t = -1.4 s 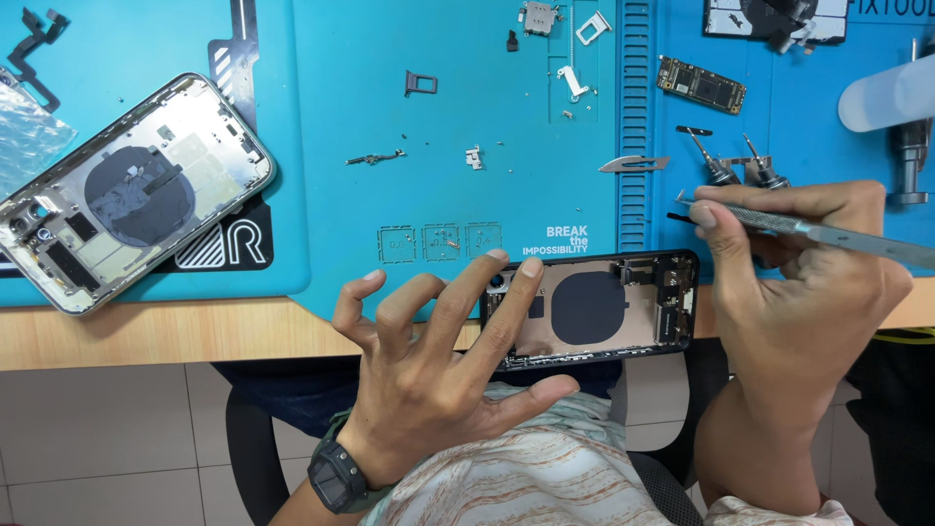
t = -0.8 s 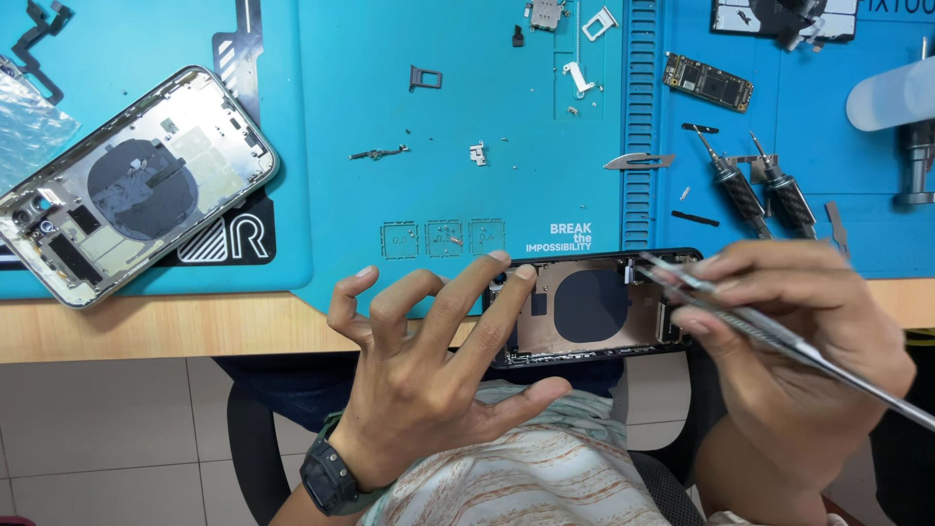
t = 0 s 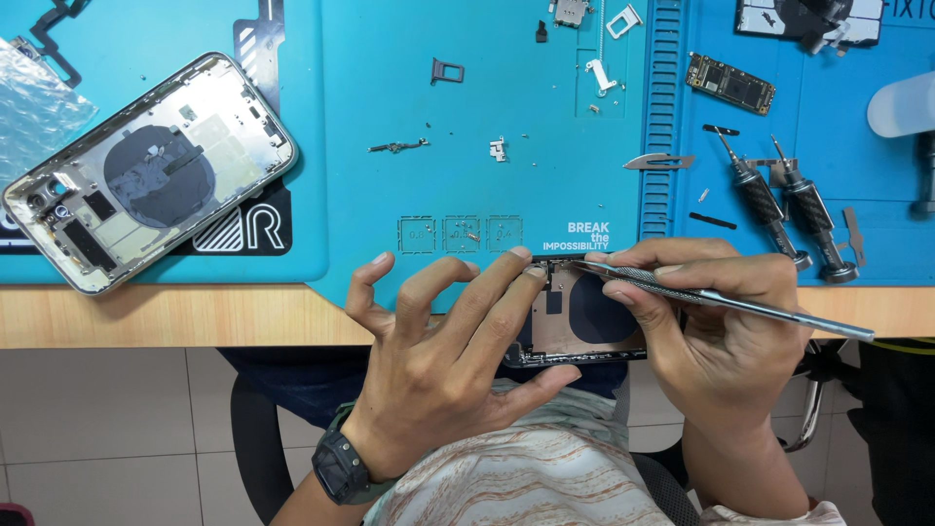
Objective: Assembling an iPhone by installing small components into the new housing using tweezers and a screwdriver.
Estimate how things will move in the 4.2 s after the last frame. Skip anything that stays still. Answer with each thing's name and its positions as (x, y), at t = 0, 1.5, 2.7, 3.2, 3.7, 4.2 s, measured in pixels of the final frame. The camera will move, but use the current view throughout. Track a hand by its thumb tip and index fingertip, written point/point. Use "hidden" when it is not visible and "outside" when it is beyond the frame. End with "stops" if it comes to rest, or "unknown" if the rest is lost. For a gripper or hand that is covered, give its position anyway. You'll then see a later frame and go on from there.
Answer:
metal tweezers: (719, 300) (851, 266) (715, 266) (628, 278) (833, 264) (763, 310)
left hand: (584, 367)/(533, 278) (582, 362)/(551, 279) (582, 364)/(551, 282) (554, 283)/(550, 268) (551, 277)/(549, 284) (553, 274)/(553, 283)
right hand: (612, 289)/(683, 274) (760, 214)/(848, 243) (684, 229)/(691, 236) (591, 264)/(587, 268) (762, 264)/(702, 282) (652, 295)/(721, 288)

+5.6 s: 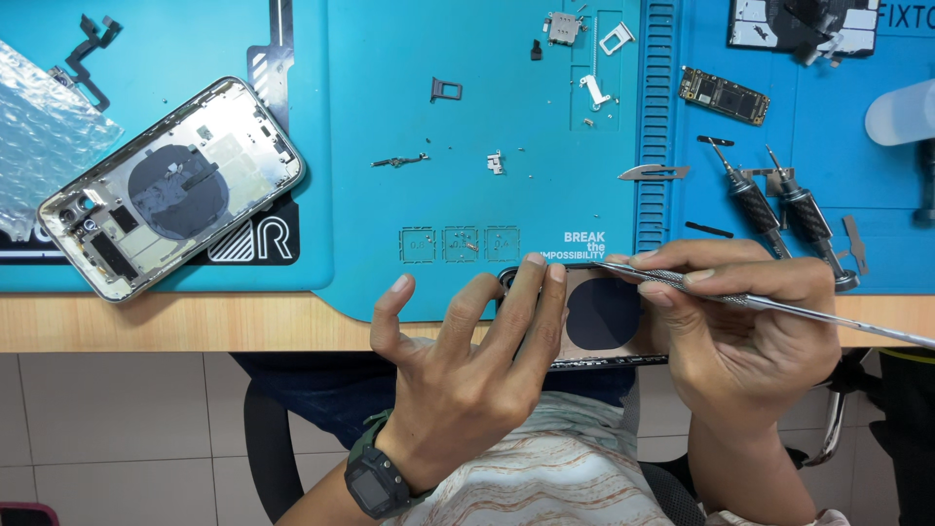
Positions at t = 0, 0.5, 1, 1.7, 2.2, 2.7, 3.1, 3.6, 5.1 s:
black iPhone housing: (602, 314) (599, 314) (604, 316) (617, 315) (595, 317) (587, 317) (586, 317) (588, 317) (580, 315)
metal tweezers: (760, 302) (754, 299) (776, 280) (788, 299) (707, 316) (685, 300) (681, 300) (694, 302) (703, 315)
left hand: (558, 292)/(555, 280) (555, 296)/(555, 285) (562, 264)/(565, 277) (580, 287)/(577, 286) (551, 288)/(555, 291) (549, 278)/(559, 283) (551, 281)/(557, 280) (548, 283)/(560, 279) (556, 279)/(546, 233)
right hand: (647, 278)/(708, 284) (645, 279)/(703, 279) (681, 257)/(749, 262) (676, 275)/(737, 274) (604, 306)/(643, 294) (591, 291)/(620, 281) (588, 288)/(616, 278) (592, 290)/(623, 281) (599, 296)/(627, 289)

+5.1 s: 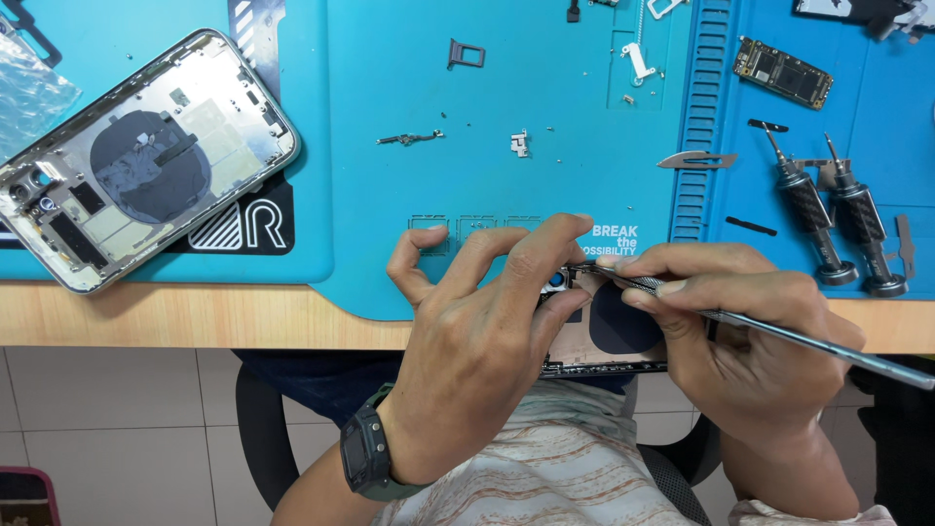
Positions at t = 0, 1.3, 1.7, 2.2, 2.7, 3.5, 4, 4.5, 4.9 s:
black iPhone housing: (619, 320) (600, 313) (597, 314) (599, 316) (600, 311) (620, 310) stops
metal tweezers: (760, 326) (740, 333) (739, 329) (740, 324) (757, 324) (757, 324) (757, 327) (756, 335) (782, 314)
left hand: (590, 277)/(586, 227) (573, 265)/(580, 255) (578, 268)/(575, 251) (576, 270)/(571, 258) (552, 259)/(583, 261) (570, 264)/(585, 281) (570, 266)/(587, 281) (580, 270)/(586, 278) (581, 270)/(589, 271)
right hand: (636, 297)/(673, 292) (649, 309)/(670, 300) (648, 300)/(669, 291) (651, 314)/(674, 291) (658, 308)/(692, 291) (654, 306)/(700, 291) (659, 311)/(692, 293) (645, 306)/(679, 301) (686, 284)/(735, 287)

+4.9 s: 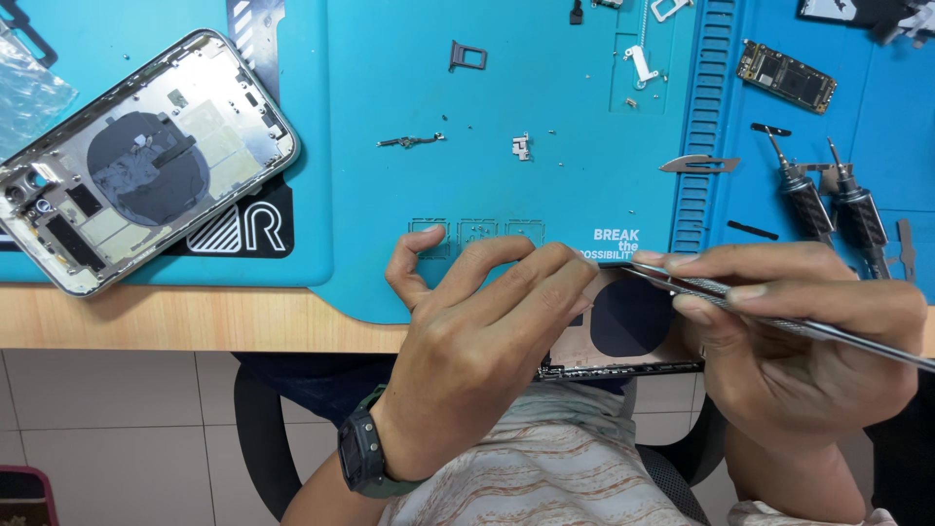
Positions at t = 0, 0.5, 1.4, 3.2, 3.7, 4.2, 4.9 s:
black iPhone housing: (625, 320) (636, 333) (623, 342) (676, 329) (677, 320) (686, 313) (687, 321)
metal tweezers: (782, 320) (874, 390) (672, 360) hidden hidden outside outside
left hand: (581, 275)/(588, 276) (588, 291)/(605, 249) (576, 318)/(582, 303) (658, 407)/(572, 288) (657, 400)/(573, 284) (667, 390)/(585, 278) (665, 391)/(587, 274)
right hand: (685, 288)/(735, 292) (732, 321)/(825, 332) (634, 286)/(641, 274) unknown

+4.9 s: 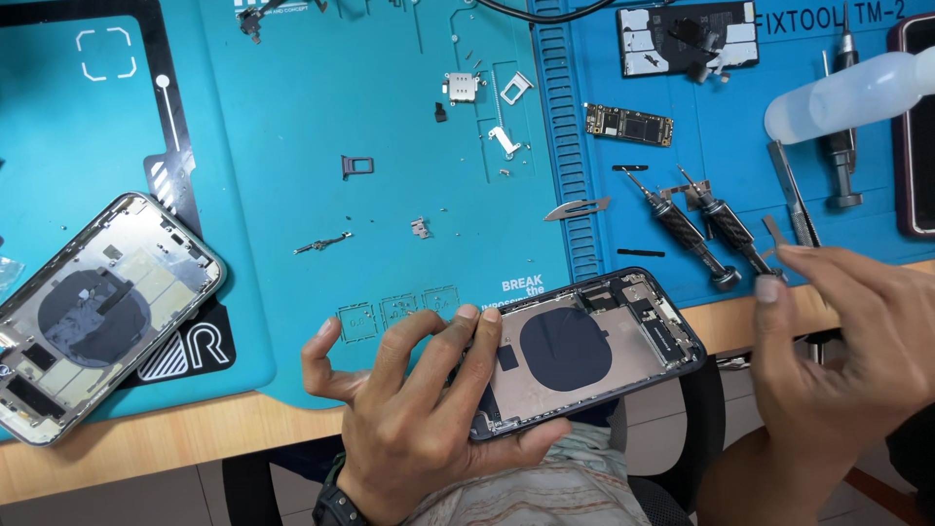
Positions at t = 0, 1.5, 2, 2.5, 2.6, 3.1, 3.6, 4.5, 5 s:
black iPhone housing: (579, 354) (579, 356) (570, 358) (569, 353) (567, 350) (569, 349) (569, 354) (558, 355) (560, 356)
black precision screwdriver: (730, 229) (816, 254) (862, 291) (721, 242) (718, 244) (717, 219) stops
black precision screwdriver: (681, 231) (681, 231) (681, 231) (663, 231) (663, 231) (675, 237) (690, 246) (605, 242) (615, 247)
right hand: (754, 263)/(774, 248) (779, 246)/(904, 245) (898, 320)/(911, 286) (666, 244)/(690, 224) (663, 240)/(686, 223) (886, 319)/(875, 357) (691, 249)/(669, 224) (625, 236)/(666, 226) (637, 242)/(679, 231)

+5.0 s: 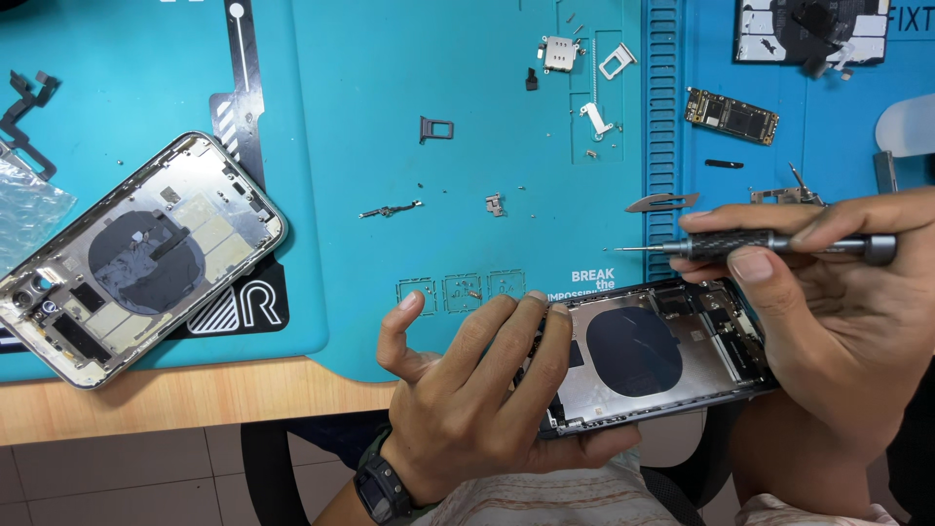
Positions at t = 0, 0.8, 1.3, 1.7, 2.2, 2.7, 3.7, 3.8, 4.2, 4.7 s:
black iPhone housing: (646, 355) (641, 356) (640, 358) (629, 364) (613, 365) (621, 361) stops
black precision screwdriver: (748, 245) (803, 243) outside (723, 307) (648, 285) (753, 277) (728, 270) (728, 269) (755, 279) (708, 393)
left hand: (640, 433)/(560, 333) (630, 436)/(556, 336) (632, 433)/(563, 341) (622, 437)/(566, 379) (609, 440)/(534, 410) (615, 443)/(550, 390) (619, 443)/(554, 376) (619, 444)/(555, 373) (619, 444)/(552, 369) (619, 452)/(560, 345)
right hand: (746, 242)/(805, 236) (836, 250)/(874, 211) outside (708, 315)/(774, 297) (633, 301)/(692, 281) (728, 271)/(798, 283) (712, 266)/(779, 272) (712, 268)/(778, 271) (737, 269)/(811, 295) (691, 378)/(708, 355)

